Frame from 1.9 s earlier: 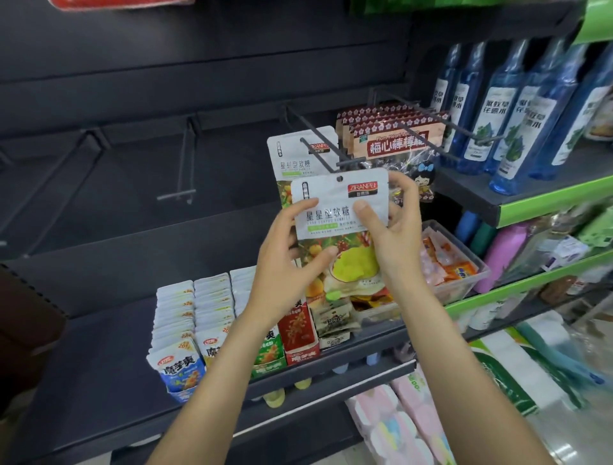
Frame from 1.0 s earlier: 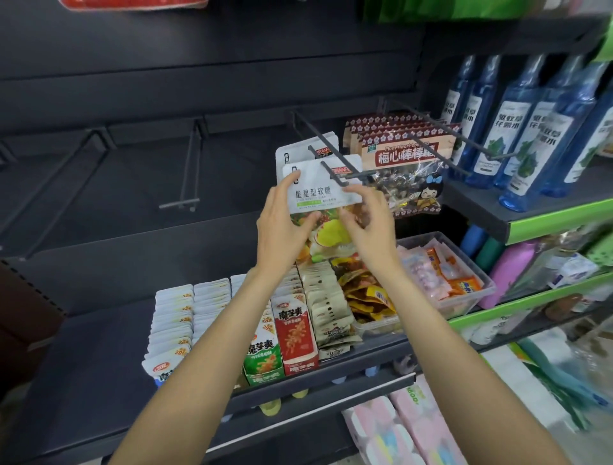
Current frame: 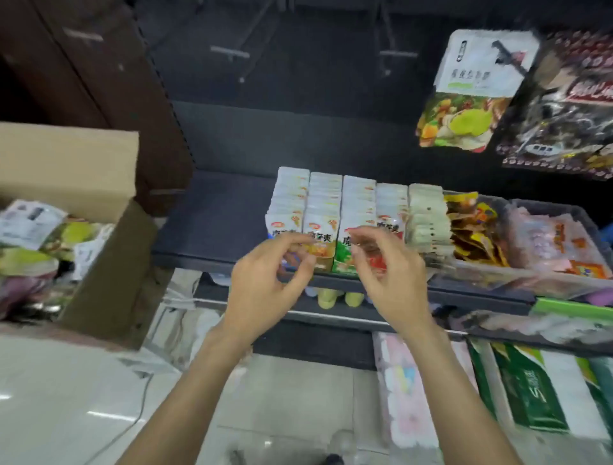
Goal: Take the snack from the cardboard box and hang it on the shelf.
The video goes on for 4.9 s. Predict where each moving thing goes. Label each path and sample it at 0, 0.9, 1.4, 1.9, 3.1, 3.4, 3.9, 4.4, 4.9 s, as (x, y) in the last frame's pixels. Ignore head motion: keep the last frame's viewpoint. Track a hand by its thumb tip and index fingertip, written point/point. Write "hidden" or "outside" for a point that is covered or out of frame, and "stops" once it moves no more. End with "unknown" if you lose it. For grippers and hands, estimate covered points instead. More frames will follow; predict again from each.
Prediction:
white and green star gummy pouch: hidden (15, 240) (17, 241) (16, 240) outside outside (128, 384) (287, 405) (509, 195)
white and green star gummy pouch: hidden hidden hidden hidden outside outside (72, 310) (249, 341) (407, 219)
left hand: (309, 255)/(316, 245) outside outside (11, 251)/(9, 225) outside outside (70, 284)/(56, 271) (256, 311)/(243, 300) (396, 191)/(389, 175)
right hand: (357, 243)/(352, 232) (29, 261)/(30, 252) (11, 264)/(34, 218) (3, 229)/(53, 229) outside/(28, 187) (16, 221)/(52, 211) (169, 382)/(223, 383) (326, 386)/(371, 369) (521, 189)/(581, 146)

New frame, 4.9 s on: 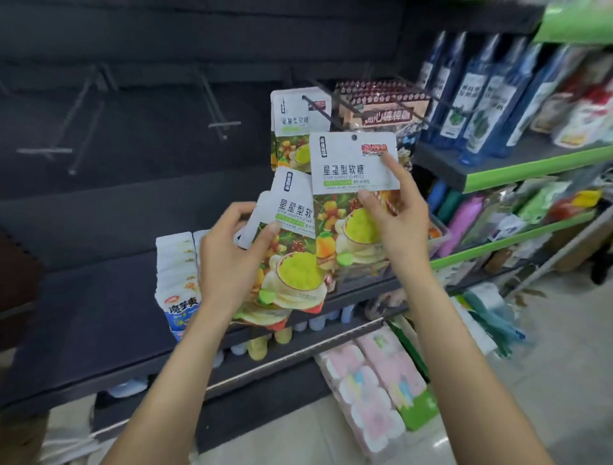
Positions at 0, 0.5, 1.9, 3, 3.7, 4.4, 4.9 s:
white and green star gummy pouch: (354, 199) (359, 174) (319, 124) (319, 124) hidden hidden hidden
white and green star gummy pouch: (295, 242) (346, 210) (330, 206) (367, 173) (308, 132) (340, 111) (340, 111)
white and green star gummy pouch: (261, 268) (291, 251) (280, 255) (296, 261) (282, 256) (327, 262) (387, 219)
white and green star gummy pouch: hidden hidden hidden (319, 216) (288, 200) (311, 205) (335, 189)
left hand: (277, 222)/(267, 211) (295, 212)/(291, 203) (282, 207)/(271, 199) (292, 219)/(291, 212) (264, 212)/(264, 207) (314, 228)/(291, 206) (321, 161)/(322, 152)
right hand: (361, 192)/(381, 155) (361, 167)/(373, 135) (328, 201)/(334, 182) (362, 164)/(374, 132) (325, 148)/(322, 131) (348, 223)/(355, 220) (425, 188)/(414, 189)

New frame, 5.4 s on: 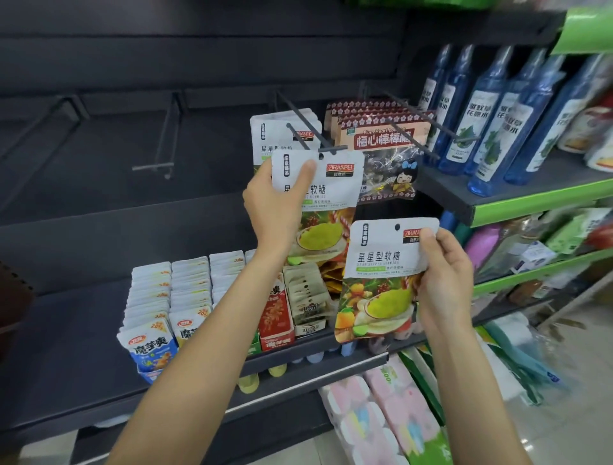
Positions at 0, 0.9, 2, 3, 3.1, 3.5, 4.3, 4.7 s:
white and green star gummy pouch: (385, 280) (323, 212) (288, 157) hidden hidden hidden hidden hidden
white and green star gummy pouch: (318, 206) (302, 141) hidden hidden hidden hidden hidden hidden
left hand: (308, 160)/(301, 163) (322, 204)/(298, 172) (279, 174)/(258, 140) outside outside outside outside outside
right hand: (423, 229)/(414, 228) (353, 159)/(353, 160) (305, 183)/(314, 151) outside outside outside outside outside

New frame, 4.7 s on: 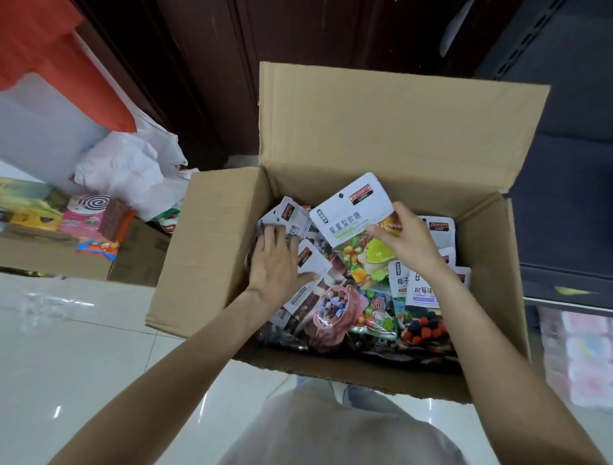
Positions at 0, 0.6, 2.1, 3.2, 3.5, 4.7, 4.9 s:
white and green star gummy pouch: (366, 232) (335, 284) outside hidden outside hidden hidden
left hand: (320, 267)/(288, 233) (309, 276)/(283, 218) outside outside outside outside outside
right hand: (366, 224)/(375, 212) (323, 284)/(327, 215) outside unknown

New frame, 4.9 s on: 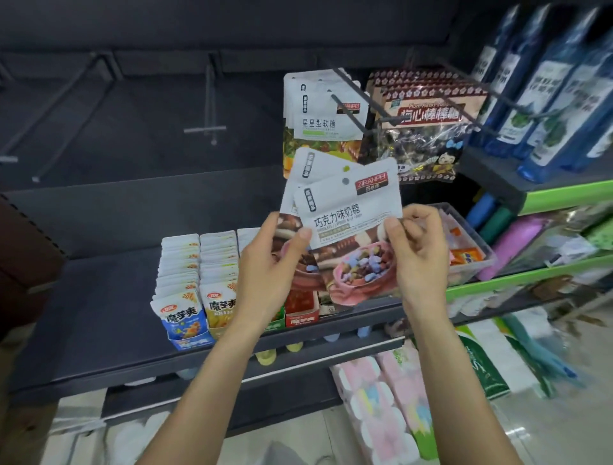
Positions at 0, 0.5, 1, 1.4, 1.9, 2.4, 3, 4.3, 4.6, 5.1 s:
white and pink chocolate candy pouch: (354, 232) (400, 211) (401, 224) (364, 245) (343, 218) (410, 227) (382, 185) (334, 136) (330, 145) (355, 135)
white and pink chocolate candy pouch: (302, 206) (334, 182) (348, 174) (349, 161) (343, 152) (320, 138) (333, 106) (333, 106) hidden hidden
left hand: (309, 227)/(306, 232) (313, 166)/(310, 183) (318, 154)/(310, 170) (314, 149)/(309, 168) (307, 159)/(305, 175) (293, 133)/(288, 141) (355, 175)/(349, 144) (286, 142)/(285, 133) (285, 154)/(285, 141) (88, 324)/(102, 314)
right hand: (388, 220)/(397, 218) (435, 196)/(445, 191) (437, 205)/(446, 200) (393, 193)/(391, 201) (384, 183)/(380, 170) (457, 204)/(452, 207) (429, 162)/(417, 131) (334, 152)/(360, 101) (342, 176)/(360, 146) (184, 316)/(167, 307)

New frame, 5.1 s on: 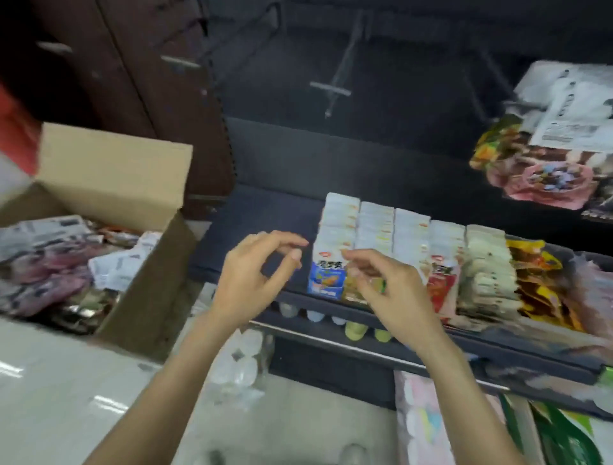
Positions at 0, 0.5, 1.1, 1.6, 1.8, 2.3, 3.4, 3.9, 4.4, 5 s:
bunch of pink chocolate candy pouches: (43, 264) (43, 264) (39, 263) (62, 268) (58, 264) (88, 241) (101, 227) (211, 352) (371, 362) (430, 316)
left hand: (297, 247)/(304, 243) outside (12, 270)/(18, 232) (28, 281)/(47, 231) (21, 276)/(45, 228) (31, 234)/(46, 222) (47, 208)/(72, 196) (156, 310)/(157, 284) (323, 379)/(322, 308) (397, 314)/(409, 255)
right hand: (353, 270)/(341, 257) (82, 280)/(72, 270) (35, 252)/(58, 231) (39, 256)/(91, 245) (47, 253)/(93, 234) (75, 240)/(105, 229) (98, 238)/(124, 230) (205, 386)/(263, 365) (399, 373)/(434, 376) (457, 328)/(535, 310)

